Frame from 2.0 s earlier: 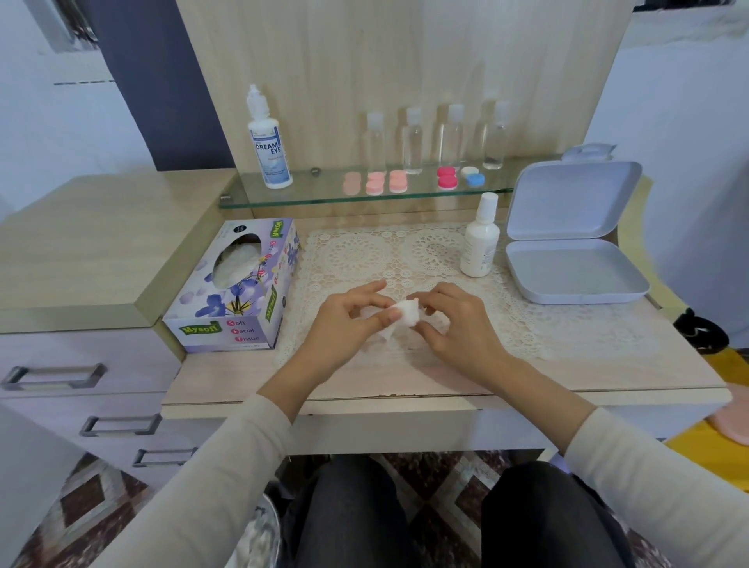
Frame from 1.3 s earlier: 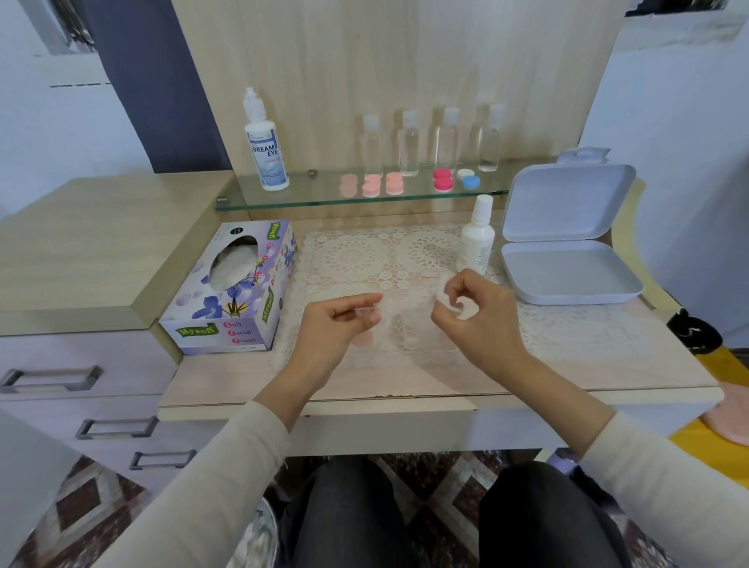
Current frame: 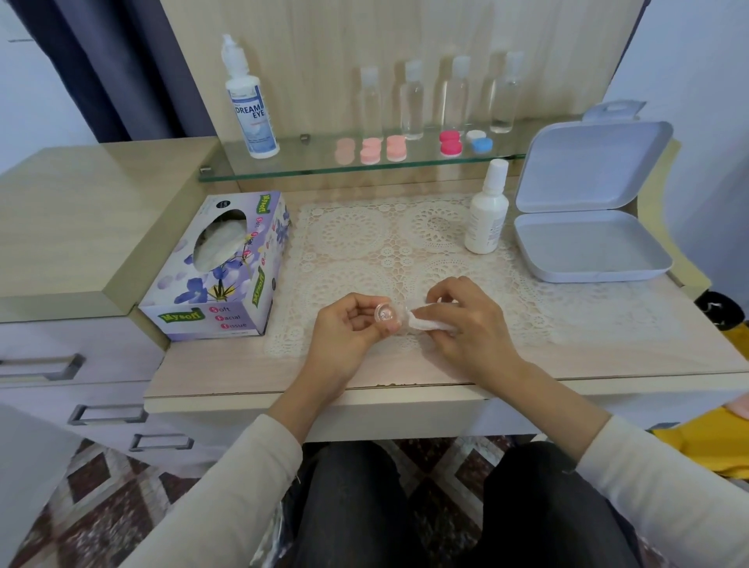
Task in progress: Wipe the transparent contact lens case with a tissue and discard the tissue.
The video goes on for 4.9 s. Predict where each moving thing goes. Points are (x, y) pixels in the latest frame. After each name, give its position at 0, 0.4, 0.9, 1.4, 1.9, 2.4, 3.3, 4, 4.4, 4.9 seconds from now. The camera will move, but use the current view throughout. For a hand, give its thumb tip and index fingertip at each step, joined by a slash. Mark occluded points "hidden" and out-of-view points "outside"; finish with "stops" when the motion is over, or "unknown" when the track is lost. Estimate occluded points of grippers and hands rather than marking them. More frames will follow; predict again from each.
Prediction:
white tissue: (427, 321) (428, 322) (432, 313) (430, 323) (429, 326) (454, 296) (397, 292) (380, 300) (380, 317) (376, 322)
transparent contact lens case: (394, 314) (394, 314) (393, 311) (393, 315) (394, 314) (386, 299) (414, 279) (435, 274) (416, 297) (409, 304)
left hand: (400, 322)/(392, 304) (402, 323)/(392, 303) (400, 321)/(390, 302) (401, 322)/(392, 304) (400, 322)/(391, 303) (391, 294)/(390, 302) (413, 299)/(410, 289) (359, 288)/(370, 281) (390, 299)/(382, 285) (391, 304)/(386, 298)
right hand: (425, 321)/(416, 315) (425, 322)/(413, 311) (430, 302)/(427, 298) (414, 312)/(416, 314) (415, 323)/(414, 311) (450, 288)/(436, 266) (411, 269)/(412, 283) (438, 268)/(434, 269) (421, 291)/(410, 286) (415, 299)/(401, 292)

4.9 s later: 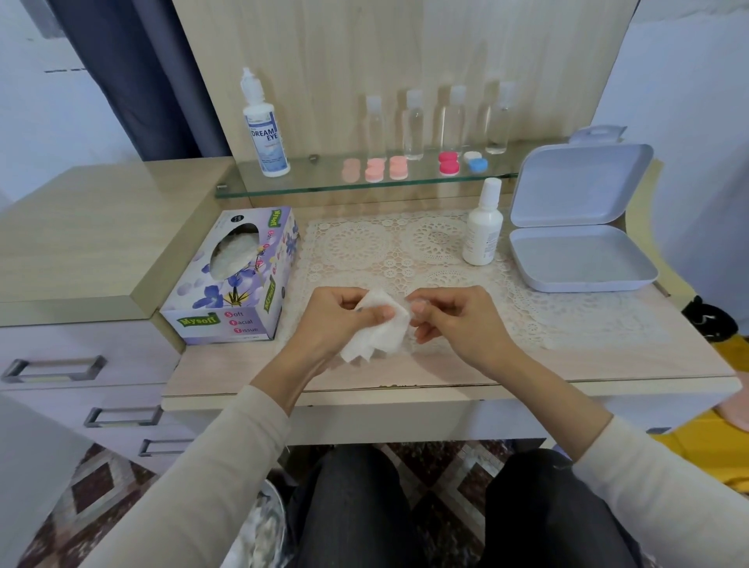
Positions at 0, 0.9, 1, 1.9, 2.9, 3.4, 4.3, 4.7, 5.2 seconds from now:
white tissue: (379, 327) (379, 316) (379, 318) (381, 315) (423, 326) (419, 330) (418, 325) (423, 335) (461, 309)
transparent contact lens case: (410, 310) (408, 304) (410, 304) (396, 308) (385, 306) (388, 305) (387, 302) (390, 305) (408, 320)
left hand: (393, 310)/(389, 304) (390, 294)/(386, 305) (391, 298)/(389, 298) (389, 288)/(396, 274) (382, 304)/(382, 288) (381, 302)/(383, 289) (384, 308)/(386, 287) (381, 298)/(384, 293) (410, 328)/(413, 305)
right hand: (415, 305)/(402, 299) (411, 299)/(398, 292) (414, 299)/(402, 289) (382, 311)/(402, 316) (412, 304)/(428, 301) (406, 310)/(403, 291) (410, 297)/(421, 304) (413, 315)/(413, 292) (455, 274)/(469, 293)

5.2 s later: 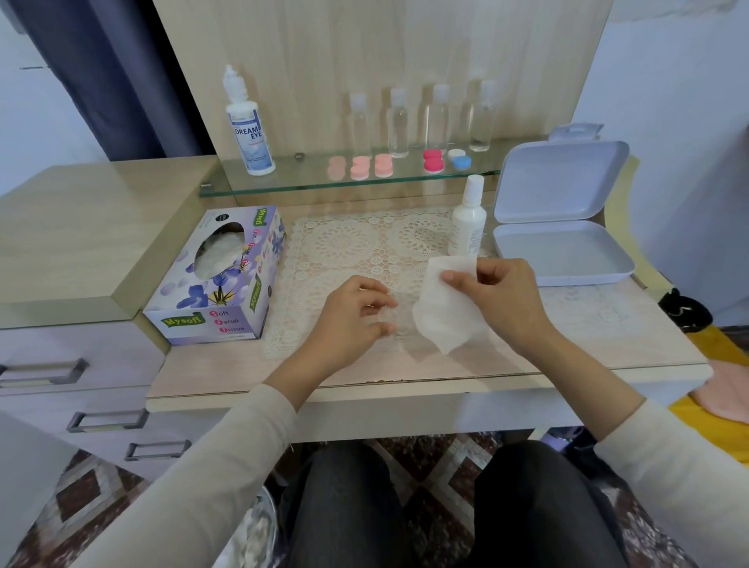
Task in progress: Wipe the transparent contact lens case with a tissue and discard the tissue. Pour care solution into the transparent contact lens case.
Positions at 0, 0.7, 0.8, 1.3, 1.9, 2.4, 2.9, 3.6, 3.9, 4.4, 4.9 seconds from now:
white tissue: (446, 305) (405, 322) (368, 328) (186, 498) (258, 523) (241, 529) stops
left hand: (397, 324)/(399, 301) (350, 313)/(351, 296) (308, 321)/(312, 304) (92, 510)/(99, 494) outside outside outside/(124, 557) (259, 353)/(265, 342) (349, 331)/(334, 302) (379, 337)/(354, 294) (373, 330)/(354, 289)
right hand: (440, 270)/(454, 288) (402, 289)/(413, 307) (361, 298)/(370, 315) (146, 489)/(168, 507) (234, 511)/(246, 506) (219, 509)/(238, 508) (173, 525)/(182, 515) (273, 363)/(269, 354) (409, 296)/(404, 296) (476, 241)/(496, 221) (450, 232)/(468, 216)

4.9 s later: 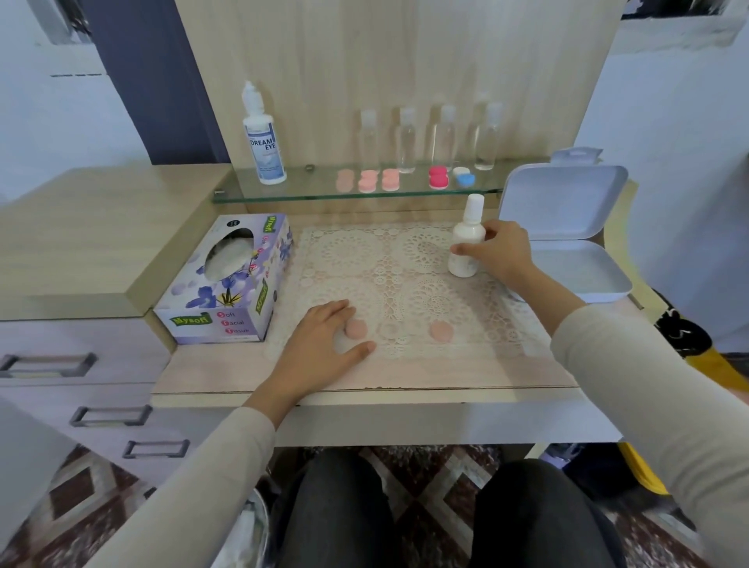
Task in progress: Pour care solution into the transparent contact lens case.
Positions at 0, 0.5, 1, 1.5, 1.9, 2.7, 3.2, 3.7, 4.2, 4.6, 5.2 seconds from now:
small white solution bottle: (467, 248) (453, 283) (452, 287) (453, 288) (452, 289) (452, 289) (453, 289) (454, 290) (451, 298) (444, 303) (440, 298)
white bottle cap: (474, 208) (459, 240) (462, 247) (461, 247) (460, 243) (461, 233) (347, 289) (336, 300) (327, 311) stops
left hand: (373, 337)/(356, 298) (367, 310)/(350, 285) (447, 246)/(488, 230) (445, 240)/(492, 234) (484, 225)/(441, 230) (479, 231)/(461, 229) (352, 290)/(349, 274) (366, 312)/(360, 288) (397, 334)/(391, 313) stops
right hand: (451, 246)/(470, 231) (440, 287)/(449, 261) (443, 298)/(453, 275) (444, 302)/(456, 276) (444, 304)/(454, 276) (442, 304)/(456, 276) (442, 300)/(455, 275) (443, 302)/(454, 277) (454, 316)/(449, 282) (452, 313)/(434, 279) (454, 309)/(428, 276)

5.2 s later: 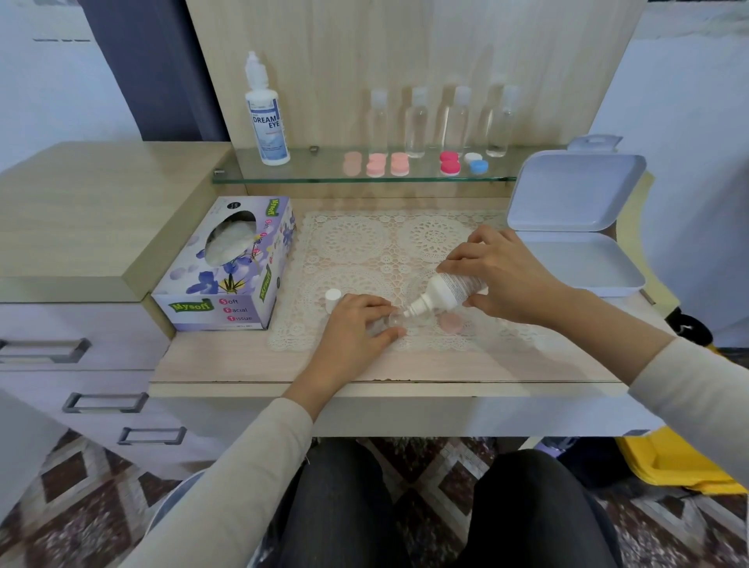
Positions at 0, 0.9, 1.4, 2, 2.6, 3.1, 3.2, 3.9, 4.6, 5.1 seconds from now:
small white solution bottle: (452, 289) (449, 290) (449, 291) (451, 290) (472, 289) (473, 290) (473, 290) (473, 292) (486, 281) (482, 287)
left hand: (404, 325)/(398, 304) (405, 326)/(399, 304) (405, 326)/(399, 305) (404, 324)/(400, 305) (402, 323)/(398, 303) (402, 323)/(398, 302) (403, 324)/(397, 302) (402, 323)/(398, 303) (402, 326)/(399, 298) (355, 295)/(355, 269)
right hand: (465, 300)/(439, 266) (457, 290)/(431, 259) (456, 294)/(431, 260) (463, 300)/(440, 264) (479, 298)/(454, 258) (477, 295)/(455, 258) (478, 295)/(456, 259) (477, 295)/(457, 260) (475, 297)/(481, 265) (470, 301)/(483, 269)

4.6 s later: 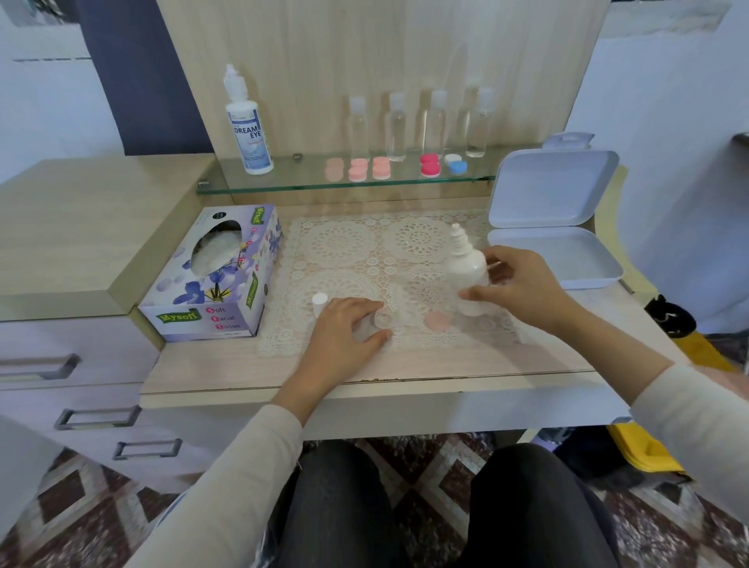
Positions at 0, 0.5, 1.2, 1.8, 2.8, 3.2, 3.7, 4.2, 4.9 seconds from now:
small white solution bottle: (468, 279) (466, 285) (469, 284) (470, 283) (470, 282) (469, 284) (470, 229) stops
white bottle cap: (320, 303) (320, 303) (452, 225) (476, 235) (476, 241) (474, 240) (479, 187) (475, 195) (475, 194)
left hand: (389, 327)/(385, 300) (341, 298)/(340, 273) (461, 236)/(462, 210) (500, 245)/(490, 215) (477, 236)/(488, 224) (421, 240)/(429, 232) (375, 322)/(362, 289) (369, 318)/(355, 286) (356, 331)/(356, 314)
right hand: (458, 295)/(462, 263) (453, 299)/(465, 267) (455, 298)/(480, 255) (454, 296)/(475, 253) (455, 296)/(478, 254) (455, 294)/(471, 249) (456, 233)/(483, 202) (456, 244)/(485, 213) (404, 326)/(408, 297)

